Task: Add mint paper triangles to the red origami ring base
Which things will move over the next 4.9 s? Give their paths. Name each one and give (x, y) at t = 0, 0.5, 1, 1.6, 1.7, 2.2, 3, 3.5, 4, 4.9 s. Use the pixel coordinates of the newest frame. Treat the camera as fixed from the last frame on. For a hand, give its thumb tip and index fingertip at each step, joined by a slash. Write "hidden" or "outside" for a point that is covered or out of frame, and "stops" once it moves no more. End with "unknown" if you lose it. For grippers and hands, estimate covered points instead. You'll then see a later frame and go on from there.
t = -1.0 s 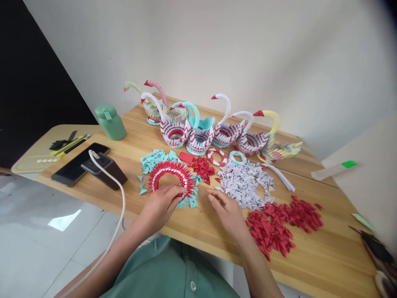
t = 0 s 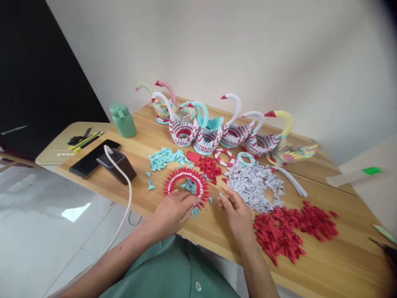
red and white origami ring base: (187, 190) (192, 190) (195, 187) (196, 187) (195, 186) (195, 188) (195, 187) (195, 188) (193, 188) (194, 192)
mint paper triangle: (221, 195) (232, 205) (224, 207) (218, 205) (218, 205) (217, 208) (216, 207) (218, 210) (217, 210) hidden
left hand: (193, 205)/(201, 204) (198, 204)/(208, 199) (200, 202)/(212, 193) (201, 203)/(211, 200) (201, 202)/(210, 199) (202, 204)/(211, 200) (203, 206)/(213, 203) (202, 206)/(212, 203) (202, 205)/(211, 202) (206, 209)/(212, 208)
right hand: (222, 196)/(219, 192) (230, 203)/(227, 205) (223, 209)/(222, 204) (220, 207)/(220, 204) (219, 207)/(219, 204) (219, 208)/(217, 206) (217, 208)/(216, 208) (218, 209)/(219, 209) (217, 210)/(219, 210) (214, 208)/(219, 199)

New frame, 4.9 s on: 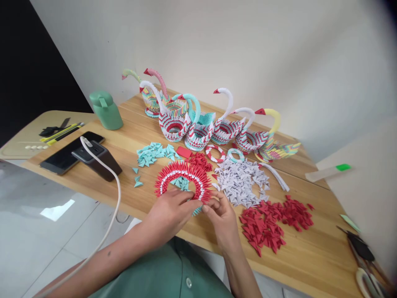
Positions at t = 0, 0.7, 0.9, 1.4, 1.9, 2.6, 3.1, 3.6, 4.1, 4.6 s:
red and white origami ring base: (183, 188) (182, 184) (178, 181) (172, 175) (184, 185) (189, 193) (186, 189) stops
mint paper triangle: hidden hidden hidden (201, 195) (211, 200) (210, 205) (209, 209) (212, 211) stops
left hand: (195, 205)/(201, 203) (191, 199)/(197, 194) (188, 192)/(189, 187) (180, 189)/(182, 183) (195, 200)/(197, 195) (199, 204)/(200, 198) (198, 204)/(200, 200) (199, 209)/(202, 205) stops
right hand: (203, 204)/(208, 194) (198, 198)/(196, 204) (202, 197)/(195, 199) (202, 195)/(198, 195) (214, 195)/(211, 201) (203, 207)/(198, 203) (211, 207)/(212, 209) (212, 212)/(214, 213) stops

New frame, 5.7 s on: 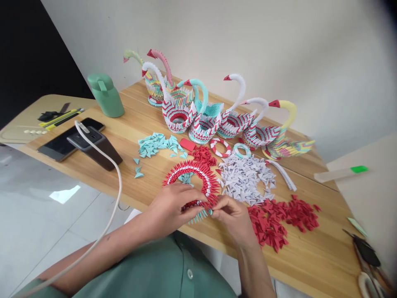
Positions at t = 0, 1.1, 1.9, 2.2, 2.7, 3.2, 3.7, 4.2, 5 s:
red and white origami ring base: (191, 189) (191, 190) (190, 180) (189, 180) (186, 180) (175, 174) (174, 177) (177, 178) (181, 178)
mint paper triangle: (211, 212) (209, 208) (208, 200) (206, 201) (201, 198) hidden hidden hidden hidden
mint paper triangle: hidden hidden hidden hidden hidden hidden hidden (213, 190) (208, 200)
left hand: (202, 206)/(207, 203) (203, 200)/(207, 197) (205, 200)/(201, 191) (205, 201)/(203, 194) (199, 191)/(201, 182) (180, 188)/(186, 181) (182, 192)/(191, 186) (186, 191)/(195, 186) (191, 190)/(201, 180)
right hand: (208, 210)/(213, 212) (208, 208)/(212, 210) (209, 200)/(204, 204) (206, 202)/(204, 208) (203, 199)/(197, 200) (201, 192)/(198, 186) (199, 187)/(198, 191) (211, 192)/(209, 191) (209, 202)/(207, 196)

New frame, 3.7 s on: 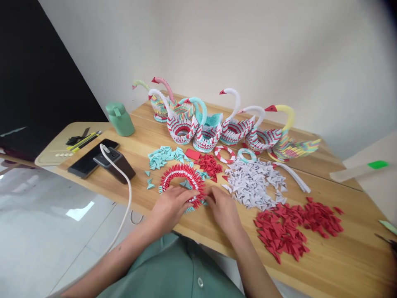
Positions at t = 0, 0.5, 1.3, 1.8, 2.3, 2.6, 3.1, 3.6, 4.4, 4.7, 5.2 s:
red and white origami ring base: (182, 186) (185, 187) (188, 186) (193, 187) (192, 188) (192, 188) (191, 186) (192, 187) (180, 185) (181, 191) (184, 192)
mint paper triangle: hidden (220, 196) (216, 206) (214, 210) (214, 210) (212, 208) (209, 207) hidden hidden hidden hidden
mint paper triangle: hidden hidden hidden hidden hidden hidden hidden hidden (202, 202) (211, 205) (226, 198)
left hand: (191, 200)/(199, 194) (195, 198)/(203, 193) (199, 196)/(207, 187) (202, 201)/(209, 191) (203, 201)/(210, 191) (205, 200)/(211, 190) (205, 201)/(211, 192) (204, 200)/(211, 193) (189, 195)/(197, 187) (192, 197)/(201, 190) (191, 198)/(202, 184)
right hand: (207, 195)/(206, 199) (218, 198)/(217, 198) (217, 208)/(215, 203) (217, 211)/(214, 206) (216, 211)/(213, 207) (214, 208)/(212, 207) (212, 205)/(212, 211) (211, 206)/(210, 211) (209, 204)/(207, 206) (215, 205)/(212, 210) (227, 196)/(224, 199)

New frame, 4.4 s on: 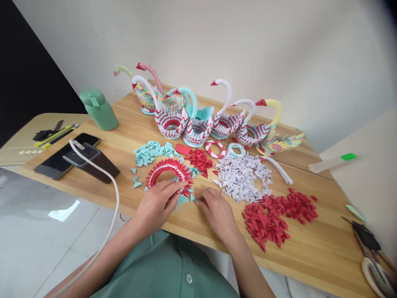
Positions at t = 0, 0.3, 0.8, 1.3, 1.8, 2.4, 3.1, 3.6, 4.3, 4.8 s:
red and white origami ring base: (169, 182) (170, 189) (173, 190) (180, 196) (178, 193) (177, 190) (179, 189) (180, 189) (177, 188) (175, 185)
mint paper triangle: (192, 198) (202, 201) (216, 194) (215, 199) (215, 200) (209, 205) (207, 208) (206, 207) (202, 205) (199, 201)
left hand: (178, 193)/(187, 184) (182, 195)/(191, 187) (181, 196)/(192, 180) (191, 202)/(195, 185) (192, 203)/(195, 182) (192, 202)/(195, 184) (194, 205)/(197, 192) (193, 204)/(196, 192) (192, 200)/(196, 190) (192, 199)/(195, 191)
right hand: (199, 200)/(198, 202) (205, 201)/(203, 206) (218, 191)/(214, 195) (213, 202)/(212, 194) (217, 199)/(214, 195) (215, 202)/(212, 204) (211, 204)/(209, 205) (210, 202)/(208, 205) (205, 204)/(204, 207) (200, 201)/(196, 205)

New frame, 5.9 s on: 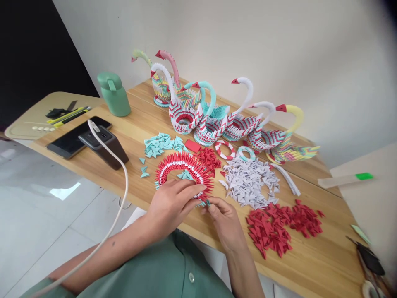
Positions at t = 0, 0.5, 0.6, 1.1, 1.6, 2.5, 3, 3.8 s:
red and white origami ring base: (184, 178) (185, 180) (185, 181) (182, 180) (172, 173) (185, 178) (191, 180) (194, 182)
mint paper triangle: hidden hidden hidden hidden (199, 197) (219, 198) (230, 199) (235, 200)
left hand: (201, 198)/(204, 189) (201, 199)/(206, 191) (202, 199)/(206, 193) (199, 196)/(203, 188) (189, 189)/(193, 182) (197, 194)/(202, 187) (202, 199)/(206, 191) (203, 198)/(212, 189)
right hand: (208, 205)/(203, 202) (206, 204)/(201, 202) (204, 203)/(201, 203) (204, 200)/(200, 202) (217, 193)/(210, 190) (219, 197)/(221, 203) (225, 199)/(223, 195) (231, 200)/(226, 197)

